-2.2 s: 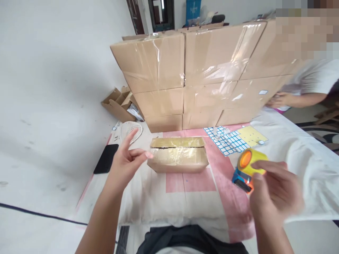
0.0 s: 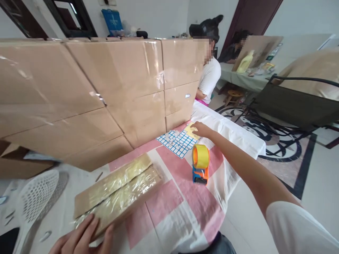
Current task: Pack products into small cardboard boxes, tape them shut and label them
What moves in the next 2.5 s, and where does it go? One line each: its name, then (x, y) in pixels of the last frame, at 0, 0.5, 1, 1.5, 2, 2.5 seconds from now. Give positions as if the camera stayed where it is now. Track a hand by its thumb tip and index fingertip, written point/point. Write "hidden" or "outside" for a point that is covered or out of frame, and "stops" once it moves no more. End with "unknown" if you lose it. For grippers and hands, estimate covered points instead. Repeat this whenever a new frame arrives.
small taped cardboard box: (118, 192) (119, 192) (120, 193) (120, 209) (120, 208) (126, 209)
small blue-edged white label: hidden hidden (199, 140) (170, 193) (167, 193) (164, 202)
right hand: (194, 131)/(191, 128) (204, 134)/(204, 134) (197, 139)/(197, 141) (164, 200)/(165, 201) (158, 202)/(162, 203) (154, 210)/(152, 184)

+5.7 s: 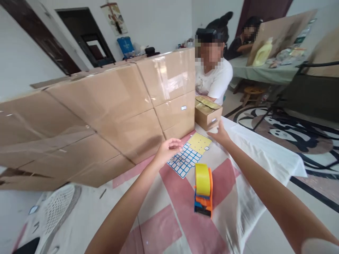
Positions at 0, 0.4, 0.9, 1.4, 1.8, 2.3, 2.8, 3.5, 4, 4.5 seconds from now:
small cardboard box with corrugated flap: (26, 180) (26, 180) (26, 172) (22, 172) outside outside (143, 243) outside outside outside
white and brown snack pouch: hidden (41, 178) (36, 172) (45, 175) outside (154, 205) outside outside outside outside
left hand: (183, 150)/(181, 144) (88, 189)/(92, 192) (18, 181)/(6, 180) (5, 185)/(14, 181) outside outside outside/(91, 244) outside unknown

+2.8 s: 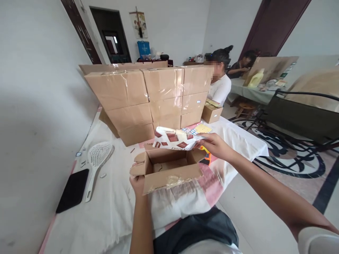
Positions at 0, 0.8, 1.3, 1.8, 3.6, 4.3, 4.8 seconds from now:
small cardboard box with corrugated flap: (171, 168) (167, 172) (169, 168) (171, 163) (171, 152) (168, 147) (168, 149)
white and brown snack pouch: (177, 139) (168, 164) (171, 160) (171, 160) hidden hidden hidden
right hand: (196, 140)/(191, 143) (188, 158)/(182, 166) (197, 145)/(193, 138) (189, 152)/(180, 154) unknown

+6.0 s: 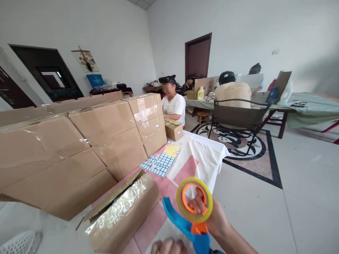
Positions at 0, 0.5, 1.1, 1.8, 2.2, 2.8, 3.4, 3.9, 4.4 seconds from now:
orange and blue tape dispenser with yellow roll: (191, 212) (184, 228) (191, 205) (188, 163) stops
small cardboard box with corrugated flap: (122, 212) (122, 212) (122, 212) (122, 212) (122, 212) (117, 213) (125, 205) stops
strip of clear tape: hidden hidden hidden (157, 208) (138, 223) (101, 222) (108, 215) hidden hidden
right hand: (201, 187)/(200, 206) (198, 192)/(190, 226) (187, 198)/(186, 187) (162, 209)/(161, 184) (139, 215)/(136, 220) (84, 217)/(93, 213) (103, 201)/(110, 184) (171, 147)/(170, 147) (175, 154)/(175, 153)

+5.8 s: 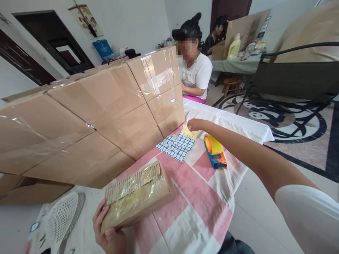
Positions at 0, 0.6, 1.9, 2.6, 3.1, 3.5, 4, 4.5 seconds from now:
small cardboard box with corrugated flap: (138, 195) (136, 195) (142, 191) (145, 197) (195, 162) (254, 116) (197, 99) (179, 103)
small blue-edged white label: (173, 101) (173, 99) (172, 178) (174, 189) hidden hidden hidden (177, 105)
right hand: (192, 130)/(191, 131) (173, 99)/(173, 101) (169, 181)/(169, 180) (171, 191)/(162, 178) (219, 185)/(208, 147) (251, 141)/(268, 124) (198, 116)/(207, 102) (153, 149)/(163, 148)

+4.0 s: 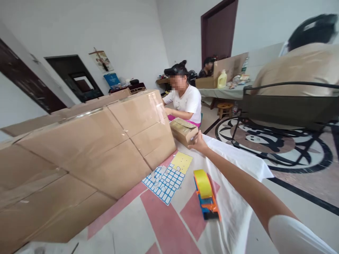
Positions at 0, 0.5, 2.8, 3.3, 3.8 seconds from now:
small cardboard box with corrugated flap: (184, 131) (160, 141) stops
yellow product packet: hidden outside hidden (23, 212) (2, 247)
right hand: (188, 147)/(196, 132) (131, 194)/(141, 193) unknown

